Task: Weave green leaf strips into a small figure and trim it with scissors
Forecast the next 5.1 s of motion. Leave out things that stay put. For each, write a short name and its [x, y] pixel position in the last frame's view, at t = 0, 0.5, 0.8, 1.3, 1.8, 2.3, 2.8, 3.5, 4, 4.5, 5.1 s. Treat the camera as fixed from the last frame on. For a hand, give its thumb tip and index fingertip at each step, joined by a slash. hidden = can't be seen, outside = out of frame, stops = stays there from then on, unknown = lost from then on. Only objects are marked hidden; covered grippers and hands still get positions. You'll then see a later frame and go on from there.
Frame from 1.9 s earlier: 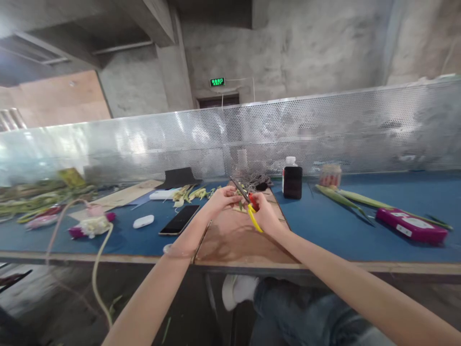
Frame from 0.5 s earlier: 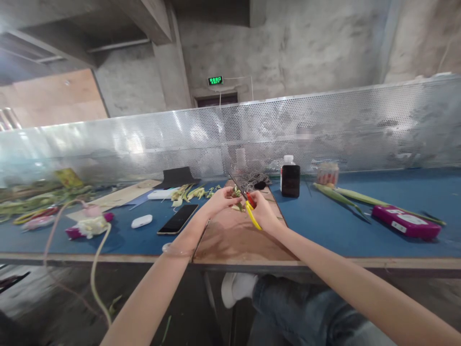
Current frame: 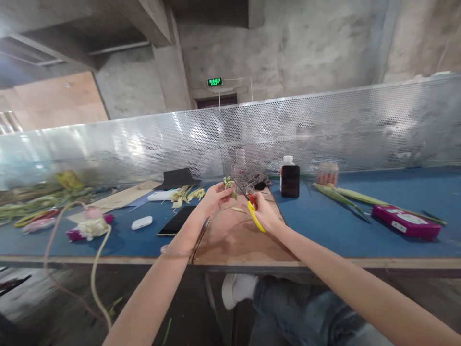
small woven green leaf figure: [230, 186] [223, 182] stops
left hand: [234, 190]/[234, 186] [228, 187]/[229, 183] [227, 186]/[227, 181] [226, 186]/[227, 181] [225, 185]/[226, 180] [225, 184]/[225, 180] [225, 185]/[226, 180] [228, 187]/[227, 183] stops

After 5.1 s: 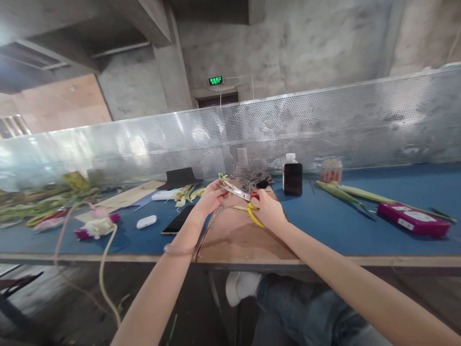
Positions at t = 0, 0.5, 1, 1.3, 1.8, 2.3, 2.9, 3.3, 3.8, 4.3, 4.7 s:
scissors with yellow and red handles: [249, 199] [249, 199] [258, 194] [256, 194] [256, 194] [256, 195] [253, 198] [252, 199] [252, 199] [253, 199] [256, 196]
small woven green leaf figure: [223, 180] [222, 179] [224, 181] [231, 186] [239, 194] [244, 194] stops
left hand: [231, 188]/[230, 182] [229, 187]/[230, 180] [230, 186]/[230, 180] [237, 193]/[238, 186] [244, 200]/[246, 193] [243, 199]/[245, 194] [243, 198]/[241, 192] stops
right hand: [251, 206]/[255, 201] [252, 206]/[255, 199] [253, 199]/[259, 192] [246, 200]/[252, 200] [243, 203]/[251, 201] [244, 204]/[250, 201] [242, 208]/[250, 201] [243, 209]/[251, 202] [242, 208]/[251, 201] stops

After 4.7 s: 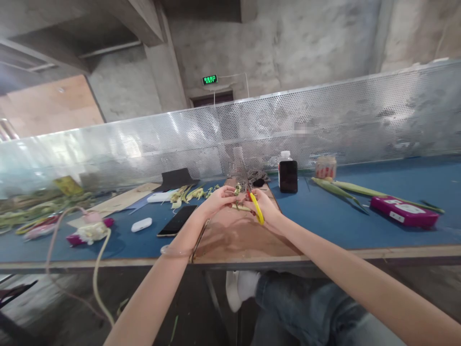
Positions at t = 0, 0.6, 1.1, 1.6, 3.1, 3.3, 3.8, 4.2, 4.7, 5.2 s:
small woven green leaf figure: [238, 193] [239, 194] [240, 191] [231, 185] [213, 172] [212, 174] [216, 175] [216, 178] [221, 183] [234, 190]
left hand: [239, 199]/[237, 191] [238, 202]/[238, 192] [237, 201]/[237, 191] [231, 191]/[230, 185] [217, 181]/[215, 175] [218, 181]/[216, 176] [220, 185]/[219, 178] [222, 185]/[223, 179] [228, 189]/[232, 183] [237, 194]/[238, 190]
right hand: [241, 203]/[249, 197] [243, 201]/[249, 198] [242, 203]/[249, 200] [245, 200]/[250, 199] [238, 207]/[247, 205] [238, 207]/[246, 206] [237, 207]/[246, 206] [237, 207]/[246, 206] [241, 198]/[247, 199] [242, 200]/[248, 195]

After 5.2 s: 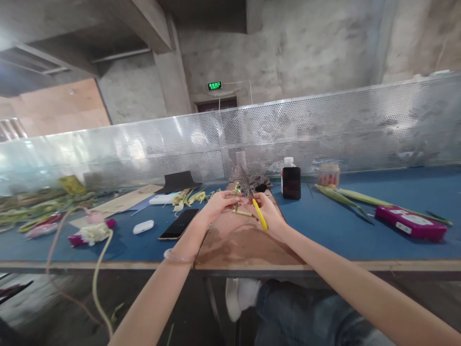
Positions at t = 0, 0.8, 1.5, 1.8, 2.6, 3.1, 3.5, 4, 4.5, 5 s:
small woven green leaf figure: [237, 195] [239, 193] [242, 191] [240, 191] [242, 191] [244, 191] [244, 191] [242, 190] [229, 182] [222, 179]
left hand: [240, 200]/[241, 195] [247, 196]/[246, 197] [248, 195]/[250, 195] [247, 194]/[248, 195] [247, 196]/[246, 198] [247, 197]/[247, 199] [248, 199]/[248, 199] [245, 198]/[245, 197] [234, 187]/[233, 190] [229, 182]/[227, 186]
right hand: [245, 206]/[251, 201] [249, 205]/[253, 200] [251, 203]/[255, 198] [251, 203]/[255, 198] [252, 206]/[254, 199] [254, 204]/[256, 198] [255, 204]/[257, 197] [254, 204]/[256, 198] [245, 210]/[251, 208] [246, 214]/[249, 210]

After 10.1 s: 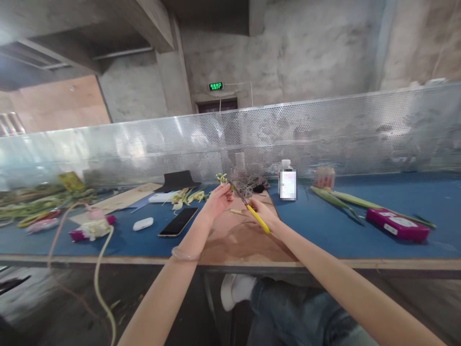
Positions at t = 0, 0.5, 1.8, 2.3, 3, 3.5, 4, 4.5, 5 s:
scissors with yellow and red handles: [248, 206] [248, 206] [249, 204] [253, 201] [257, 195] stops
small woven green leaf figure: [223, 180] [222, 180] [223, 181] [243, 193] [245, 203] stops
left hand: [230, 186]/[228, 187] [230, 186]/[228, 187] [228, 185]/[228, 188] [245, 203]/[244, 203] [247, 210]/[250, 209] [245, 197]/[247, 197] stops

